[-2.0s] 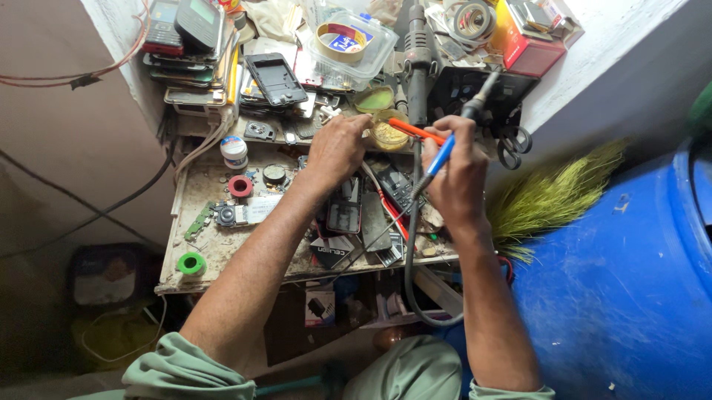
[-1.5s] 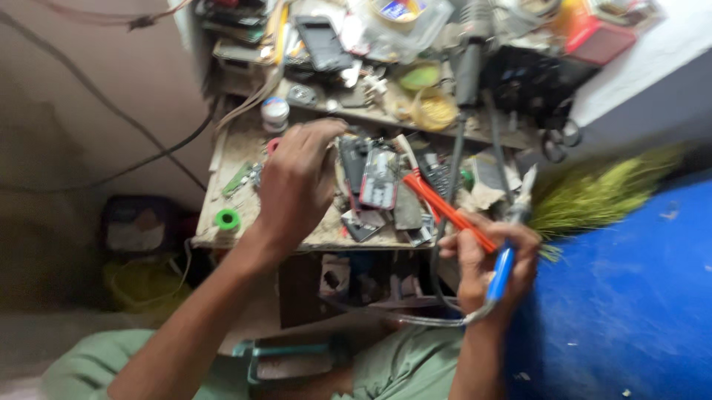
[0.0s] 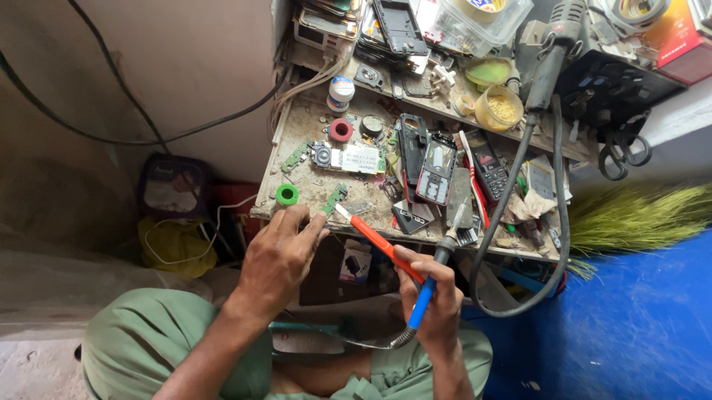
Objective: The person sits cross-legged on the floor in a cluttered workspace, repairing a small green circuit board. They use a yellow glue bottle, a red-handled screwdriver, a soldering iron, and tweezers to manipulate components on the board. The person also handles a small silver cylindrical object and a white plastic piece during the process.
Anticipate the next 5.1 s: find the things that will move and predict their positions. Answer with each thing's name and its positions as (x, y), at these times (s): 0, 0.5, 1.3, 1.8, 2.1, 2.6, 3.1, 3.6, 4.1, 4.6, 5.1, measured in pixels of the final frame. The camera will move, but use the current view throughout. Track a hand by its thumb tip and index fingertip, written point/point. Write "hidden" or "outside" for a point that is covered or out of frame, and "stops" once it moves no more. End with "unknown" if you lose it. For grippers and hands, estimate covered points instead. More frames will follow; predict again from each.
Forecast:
blue-handled soldering iron: (435, 271) (444, 263) (424, 272) (446, 263) (445, 263) (436, 269) (432, 274) (431, 276) (423, 281) (432, 270) (433, 267)
right hand: (399, 269)/(418, 263) (407, 267)/(423, 258) (394, 269)/(406, 263) (415, 267)/(429, 253) (416, 268)/(431, 253) (402, 271)/(421, 256) (394, 274)/(415, 260) (393, 277)/(414, 264) (388, 277)/(406, 270) (396, 273)/(415, 261) (396, 271)/(414, 259)

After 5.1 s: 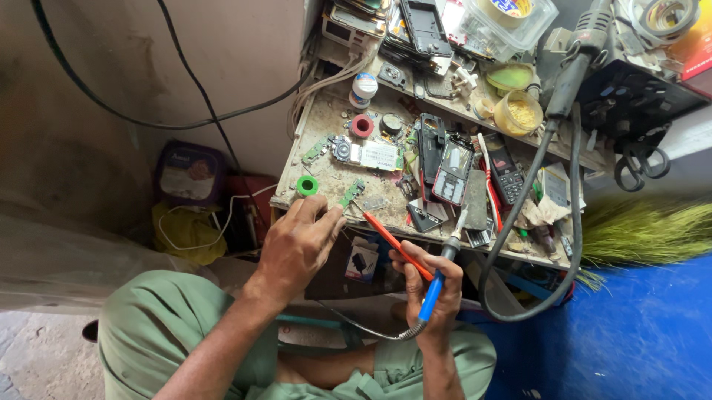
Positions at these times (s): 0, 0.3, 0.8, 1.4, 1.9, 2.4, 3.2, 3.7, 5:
blue-handled soldering iron: (445, 267) (447, 264) (448, 261) (448, 256) (448, 256) (449, 254) (444, 258) (456, 264) (525, 274)
orange utility knife: (394, 243) (396, 242) (397, 241) (397, 239) (397, 237) (398, 239) (396, 237) (406, 242) (482, 233)
right hand: (408, 269)/(427, 257) (412, 266)/(429, 255) (413, 263)/(430, 251) (412, 261)/(430, 248) (413, 260)/(432, 248) (414, 260)/(433, 248) (410, 261)/(427, 250) (421, 264)/(440, 255) (496, 264)/(521, 260)

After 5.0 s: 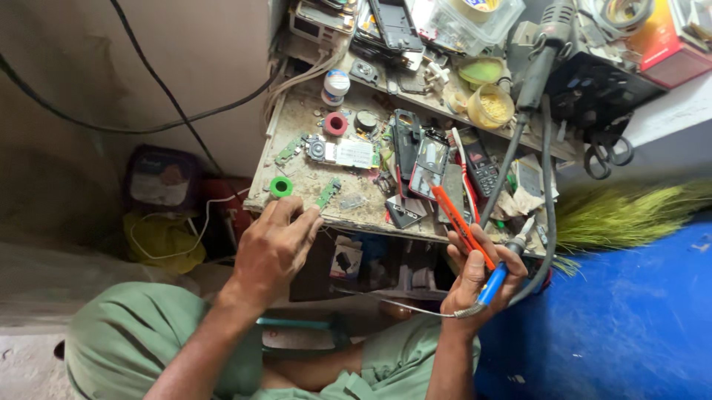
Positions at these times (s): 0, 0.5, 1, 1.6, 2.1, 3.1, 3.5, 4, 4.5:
blue-handled soldering iron: (504, 262) (416, 275) (420, 275) (467, 223) (467, 247) (399, 244) stops
orange utility knife: (461, 224) (370, 242) (374, 248) (452, 186) (455, 191) stops
right hand: (476, 254)/(500, 248) (383, 272)/(400, 267) (389, 275)/(406, 267) (448, 224)/(456, 208) (433, 252)/(454, 228) (383, 239)/(388, 226) (378, 239)/(383, 224) stops

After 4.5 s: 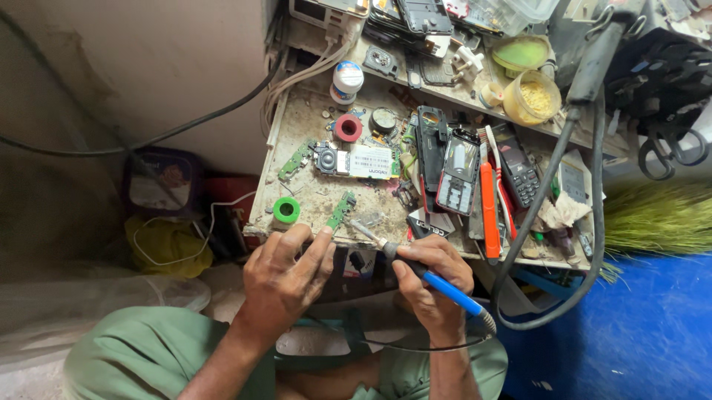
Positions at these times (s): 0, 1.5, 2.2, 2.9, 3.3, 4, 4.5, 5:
blue-handled soldering iron: (417, 269) (419, 272) (421, 271) (420, 272) (422, 272) (427, 268) (453, 281) (473, 331)
left hand: (331, 249)/(328, 230) (332, 251)/(330, 233) (332, 250)/(330, 233) (331, 250)/(329, 233) (332, 250)/(330, 233) (331, 248)/(329, 232) (337, 243)/(331, 224) (367, 210)/(354, 217)
right hand: (399, 265)/(403, 249) (397, 265)/(402, 251) (403, 266)/(407, 250) (401, 267)/(405, 251) (403, 265)/(408, 251) (412, 263)/(417, 250) (439, 283)/(448, 262) (458, 336)/(473, 312)

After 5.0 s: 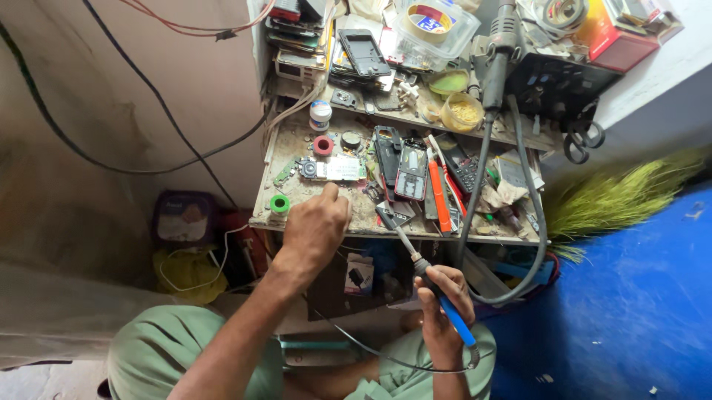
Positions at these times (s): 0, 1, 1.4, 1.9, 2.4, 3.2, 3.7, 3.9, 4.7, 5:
blue-handled soldering iron: (432, 283) (393, 280) stops
small clear plastic component strip: hidden hidden (359, 296) (357, 287) (360, 278) (361, 286) (362, 292) (362, 290) (361, 283) (367, 285)
left hand: (345, 206)/(335, 213) (369, 308)/(376, 272) (354, 299)/(359, 281) (343, 283)/(348, 270) (355, 284)/(355, 262) (353, 285)/(367, 270) (350, 292)/(362, 274) (348, 298)/(361, 276) (351, 306)/(361, 285) (358, 313)/(361, 289)
right hand: (421, 289)/(430, 269) (377, 292)/(385, 269) (374, 298)/(382, 272) (372, 295)/(382, 268) (377, 292)/(387, 266) (375, 291)/(385, 267) (375, 296)/(384, 272) (376, 296)/(385, 272) (375, 293)/(386, 267) (376, 291)/(390, 266)

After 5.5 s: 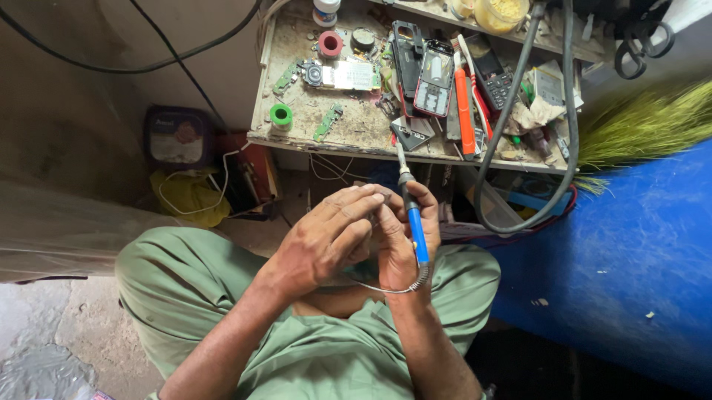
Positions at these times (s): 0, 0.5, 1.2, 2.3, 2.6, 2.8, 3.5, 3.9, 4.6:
blue-handled soldering iron: (412, 202) (417, 205) (414, 213) (413, 103) (411, 108) (423, 133) (442, 221) (458, 228) (473, 247)
small clear plastic component strip: (378, 204) (381, 200) (374, 202) (374, 92) (379, 96) (383, 101) stops
tiny silver connector: hidden hidden (354, 223) hidden hidden hidden (198, 247) (36, 278) hidden
left hand: (362, 245)/(364, 222) (369, 232)/(361, 224) (360, 227)/(347, 210) (344, 97)/(350, 92) (349, 98)/(351, 92) (335, 152)/(335, 142) (210, 237)/(207, 215) (54, 247)/(41, 235) (322, 237)/(322, 228)
right hand: (386, 210)/(409, 184) (383, 215)/(413, 184) (374, 223)/(408, 199) (385, 104)/(408, 86) (385, 106)/(404, 93) (393, 132)/(414, 121) (420, 214)/(435, 205) (438, 221)/(453, 213) (449, 237)/(465, 230)

